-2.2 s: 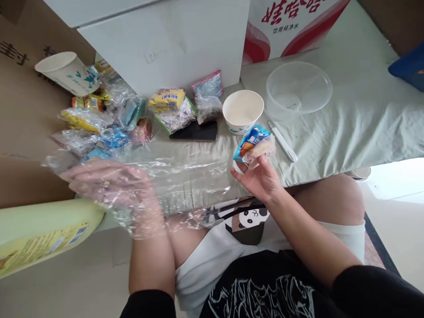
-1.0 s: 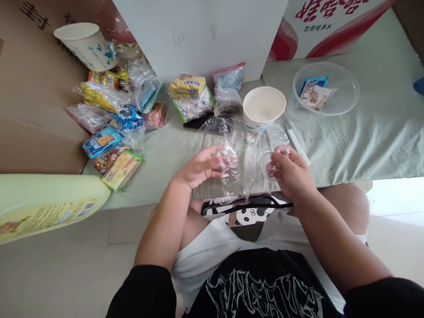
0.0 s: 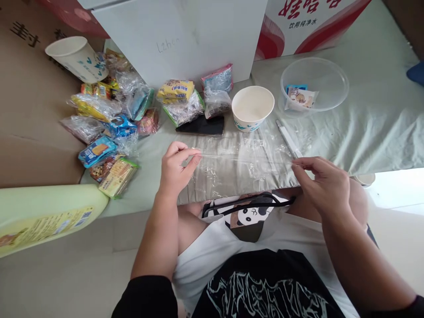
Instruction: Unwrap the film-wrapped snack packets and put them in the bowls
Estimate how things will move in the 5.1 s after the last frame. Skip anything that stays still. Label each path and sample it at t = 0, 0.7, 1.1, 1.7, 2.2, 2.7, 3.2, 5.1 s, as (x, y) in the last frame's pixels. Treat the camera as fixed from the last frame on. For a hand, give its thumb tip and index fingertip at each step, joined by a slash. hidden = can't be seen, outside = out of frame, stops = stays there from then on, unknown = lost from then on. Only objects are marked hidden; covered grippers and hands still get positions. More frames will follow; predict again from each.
clear plastic film: (238, 168) (217, 179) (224, 162) (233, 167) (232, 186) (240, 175) (233, 165) hidden
left hand: (201, 155)/(199, 155) (169, 139)/(194, 154) (221, 164)/(218, 148) (219, 169)/(224, 167) (215, 167)/(218, 172) (216, 167)/(221, 164) (220, 162)/(221, 157) (194, 144)/(198, 144)
right hand: (294, 167)/(292, 165) (224, 183)/(230, 187) (237, 163)/(248, 148) (247, 173)/(243, 173) (242, 187)/(241, 174) (248, 169)/(249, 172) (244, 170)/(242, 174) unknown

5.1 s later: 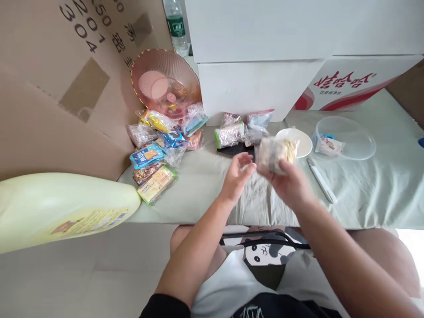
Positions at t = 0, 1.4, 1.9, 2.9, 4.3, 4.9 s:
yellow snack packets with black tape: hidden (269, 179) (274, 181) (273, 194) (271, 187) (271, 185)
clear plastic film: hidden (276, 182) (277, 187) (281, 199) (274, 185) (283, 188)
white utility knife: (322, 181) (315, 182) (337, 189) stops
left hand: (256, 164)/(251, 165) (274, 178)/(256, 177) (274, 175)/(259, 181) (283, 185)/(277, 185) (258, 179)/(257, 171) (255, 176)/(257, 179)

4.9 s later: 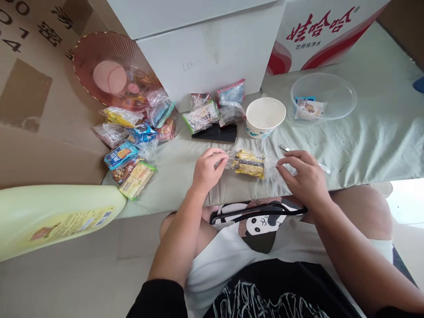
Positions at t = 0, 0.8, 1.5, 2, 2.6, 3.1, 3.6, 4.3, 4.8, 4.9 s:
yellow snack packets with black tape: (249, 163) (251, 168) (253, 167) (350, 96) (316, 99) stops
clear plastic film: (255, 165) (244, 189) (223, 177) (212, 170) (227, 194) (264, 174) (266, 167) (262, 160) (234, 196) (231, 187)
left hand: (226, 158)/(229, 160) (242, 175)/(244, 158) (216, 157)/(218, 159) (201, 153)/(207, 158) (217, 167)/(214, 171) (242, 172)/(239, 158) (229, 156)/(221, 145) (227, 157)/(219, 161) (236, 168)/(228, 174) (233, 164)/(225, 172)
right hand: (278, 164)/(276, 165) (260, 182)/(253, 175) (244, 176)/(244, 156) (287, 152)/(287, 125) (255, 178)/(264, 185) (303, 157)/(303, 174) (305, 165)/(311, 161) (303, 178)/(307, 182) (244, 200)/(238, 179) (240, 192)/(236, 180)

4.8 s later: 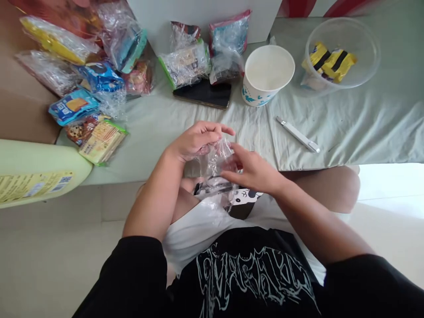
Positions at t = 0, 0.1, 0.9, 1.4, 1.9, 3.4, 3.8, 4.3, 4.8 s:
clear plastic film: (217, 168) (215, 159) (240, 127) (246, 119) (262, 174) (246, 75) hidden hidden hidden
left hand: (223, 136)/(212, 143) (220, 132)/(209, 140) (232, 130)/(232, 129) (232, 133)/(236, 124) (241, 151)/(238, 157) (258, 74)/(254, 61) (255, 79)/(261, 77) (291, 67)/(289, 78) (232, 121)/(233, 127)
right hand: (228, 173)/(224, 150) (225, 164)/(221, 151) (254, 140)/(262, 124) (265, 133)/(260, 122) (280, 157)/(274, 154) (303, 122)/(297, 121) (276, 146)/(275, 148) (281, 137)/(276, 141) (264, 83)/(259, 90)

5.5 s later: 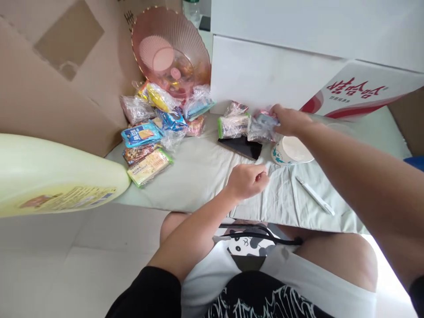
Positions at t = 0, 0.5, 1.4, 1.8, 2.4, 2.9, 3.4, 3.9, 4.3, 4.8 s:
pink and blue snack packets: (266, 119) (265, 132) (262, 160) (262, 155) (263, 167) (264, 182) (267, 189) (270, 174) (279, 176) (364, 141)
clear plastic film: hidden (265, 131) (264, 160) (266, 157) (272, 188) (266, 180) (280, 190) (260, 189) (221, 164) (244, 165)
white utility knife: (315, 195) (306, 189) (282, 174) (298, 191) (329, 184) stops
left hand: (265, 178)/(262, 184) (267, 153)/(264, 149) (266, 153)/(264, 150) (266, 152)/(262, 144) (260, 160)/(255, 156) (238, 150)/(239, 147) (260, 171)/(254, 180) (259, 158)/(243, 181) (185, 129)/(199, 160) (240, 137)/(229, 162)
right hand: (272, 131)/(270, 116) (272, 139)/(268, 131) (283, 183)/(272, 189) (297, 198)/(292, 200) (286, 196)/(279, 198) (311, 200)/(302, 195) (306, 201)/(303, 198) (279, 183)/(265, 183) (278, 189)/(271, 186) (366, 166)/(351, 172)

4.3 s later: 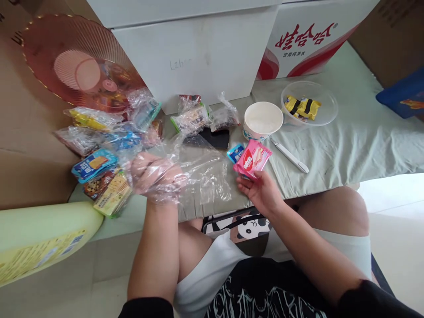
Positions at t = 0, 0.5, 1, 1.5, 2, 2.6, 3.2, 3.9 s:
pink and blue snack packets: (250, 159) (322, 95) (311, 102) stops
clear plastic film: (176, 172) (199, 165) (231, 221) (248, 175) (256, 166) (251, 183) (248, 173) (252, 167)
left hand: (111, 153)/(145, 178) (179, 139)/(184, 167) (198, 162)/(197, 174) (227, 162)/(221, 149) (229, 170)/(224, 151) (229, 175)/(228, 171) (213, 156)/(214, 155) (212, 160)/(215, 162)
right hand: (251, 174)/(245, 173) (328, 122)/(318, 132) (239, 189)/(238, 186) (269, 171)/(273, 172) (292, 167)/(298, 155) (287, 177)/(285, 165) (292, 173)/(292, 165) (294, 175)/(292, 176)

